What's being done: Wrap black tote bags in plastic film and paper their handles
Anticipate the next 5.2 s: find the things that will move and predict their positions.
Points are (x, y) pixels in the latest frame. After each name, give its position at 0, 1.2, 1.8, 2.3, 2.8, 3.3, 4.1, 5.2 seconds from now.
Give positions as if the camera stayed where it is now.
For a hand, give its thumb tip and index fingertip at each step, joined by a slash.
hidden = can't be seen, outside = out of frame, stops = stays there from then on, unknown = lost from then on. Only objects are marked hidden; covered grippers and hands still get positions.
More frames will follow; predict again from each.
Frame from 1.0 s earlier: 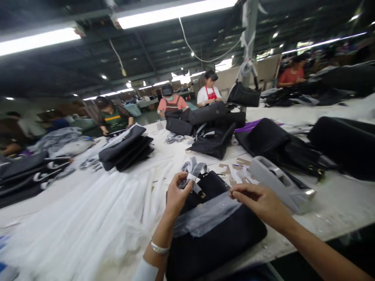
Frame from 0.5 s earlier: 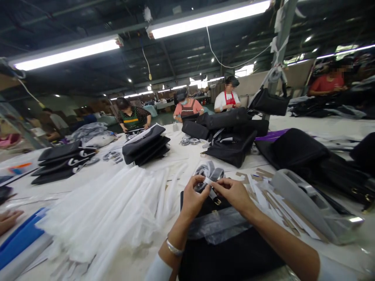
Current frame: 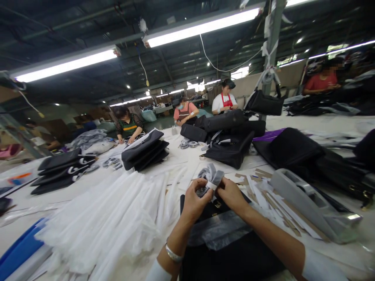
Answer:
black tote bag with plastic film: (226, 242) (226, 242) (226, 242) (226, 242) (226, 242) (226, 242) (226, 242) (241, 248)
coiled wrapped strap: (209, 177) (200, 172) stops
left hand: (211, 190)/(208, 184) (189, 159)/(188, 156) (189, 170)/(187, 165) (195, 178)/(195, 183) (199, 186)/(193, 181) (195, 178)/(195, 181) (192, 180)/(192, 184) (222, 235)/(219, 238)
right hand: (216, 188)/(212, 184) (230, 190)/(225, 184) (232, 205)/(228, 194) (237, 210)/(233, 200) (238, 210)/(234, 200) (241, 213)/(236, 203) (232, 204)/(226, 193) (215, 212)/(210, 198)

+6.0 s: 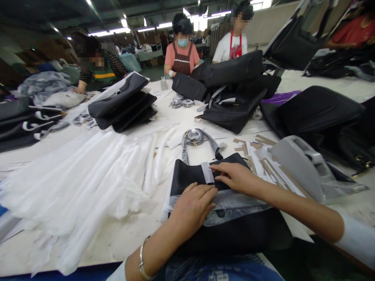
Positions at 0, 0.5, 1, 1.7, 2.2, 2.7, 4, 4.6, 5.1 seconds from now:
black tote bag with plastic film: (227, 211) (223, 205) (221, 207) (217, 200) (220, 174) (221, 166) (221, 194) (218, 214) (221, 221)
small white wrapping paper: (222, 146) (223, 143) (211, 147) (207, 146) (214, 157) (211, 157) (212, 160) (211, 163) hidden
left hand: (214, 205)/(219, 193) (202, 172)/(211, 170) (203, 171)/(213, 168) (214, 169)/(210, 163) (215, 169)/(212, 163) (216, 168)/(212, 163) (212, 168)/(213, 166) (211, 167)/(213, 159) (194, 188)/(195, 178)
right hand: (218, 177)/(209, 168) (218, 143)/(224, 138) (216, 149)/(212, 149) (210, 147)/(207, 148) (216, 159)/(213, 160) (216, 160)/(208, 162) (217, 164)/(209, 159) (222, 168)/(215, 160) (221, 186)/(216, 172)

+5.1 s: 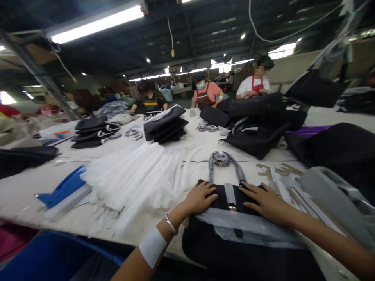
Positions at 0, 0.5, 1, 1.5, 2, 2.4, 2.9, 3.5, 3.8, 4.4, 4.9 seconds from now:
black tote bag with plastic film: (243, 234) (236, 228) (241, 225) (242, 223) (246, 228) stops
brown and white hang tag: hidden hidden hidden hidden (178, 131) (214, 143) (198, 146) (225, 175) (217, 178) hidden hidden
left hand: (218, 196)/(219, 190) (185, 172)/(191, 167) (184, 167)/(181, 164) (186, 163)/(182, 160) (176, 128)/(176, 130) (212, 139)/(207, 141) (193, 143)/(193, 146) (228, 165)/(228, 163) (229, 148)/(229, 149) (210, 166)/(209, 163) (217, 178)/(218, 173)
right hand: (243, 203)/(238, 190) (203, 173)/(200, 177) (205, 177)/(199, 177) (206, 177)/(200, 176) (211, 168)/(206, 163) (214, 165)/(216, 153) (230, 156)/(224, 155) (227, 158)/(223, 160) (225, 160)/(220, 149) (225, 166)/(223, 167) (217, 173)/(218, 177)

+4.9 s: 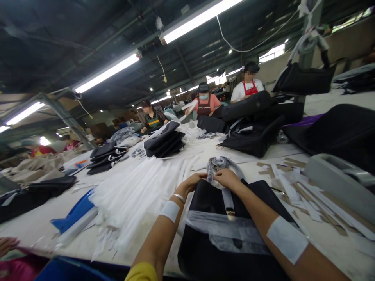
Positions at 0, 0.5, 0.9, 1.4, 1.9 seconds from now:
brown and white hang tag: hidden (215, 183) (217, 182) (210, 173) (211, 174)
left hand: (212, 183)/(215, 177) (199, 170)/(201, 170) (199, 169)/(199, 163) (209, 175)/(210, 162) (209, 174)/(214, 161)
right hand: (214, 177)/(215, 182) (208, 175)/(209, 178) (212, 161)/(209, 174) (215, 159)/(204, 167) (212, 158)/(208, 169)

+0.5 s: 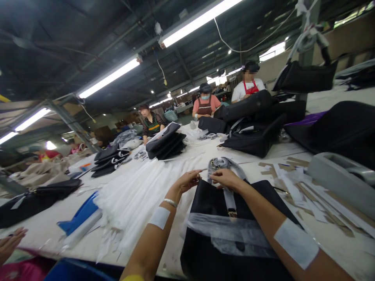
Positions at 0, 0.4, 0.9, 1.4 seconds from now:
brown and white hang tag: (216, 183) (218, 183) (211, 175) (212, 175)
left hand: (200, 171)/(202, 171) (200, 171)/(200, 164) (210, 176)/(211, 163) (210, 175)/(215, 161)
right hand: (209, 176)/(210, 179) (213, 162)/(210, 175) (215, 160)/(205, 168) (213, 159)/(209, 170)

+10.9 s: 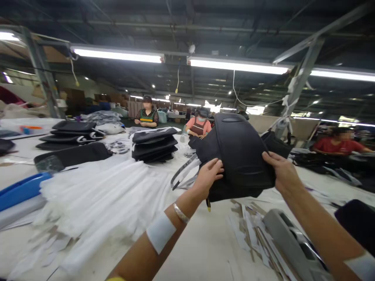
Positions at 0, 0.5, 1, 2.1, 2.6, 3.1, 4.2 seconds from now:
black tote bag: (236, 158) (214, 181) (216, 239) (202, 220) (200, 213) stops
left hand: (223, 161)/(221, 160) (213, 183)/(214, 173) (202, 249)/(204, 228) (184, 274)/(176, 236) (184, 243)/(181, 223) (179, 248)/(188, 220) (187, 200)/(185, 189)
right hand: (261, 154)/(261, 152) (215, 205)/(210, 207) (238, 263)/(235, 241) (194, 256)/(182, 251) (194, 250)/(184, 254) (173, 201)/(173, 197) (189, 178)/(189, 180)

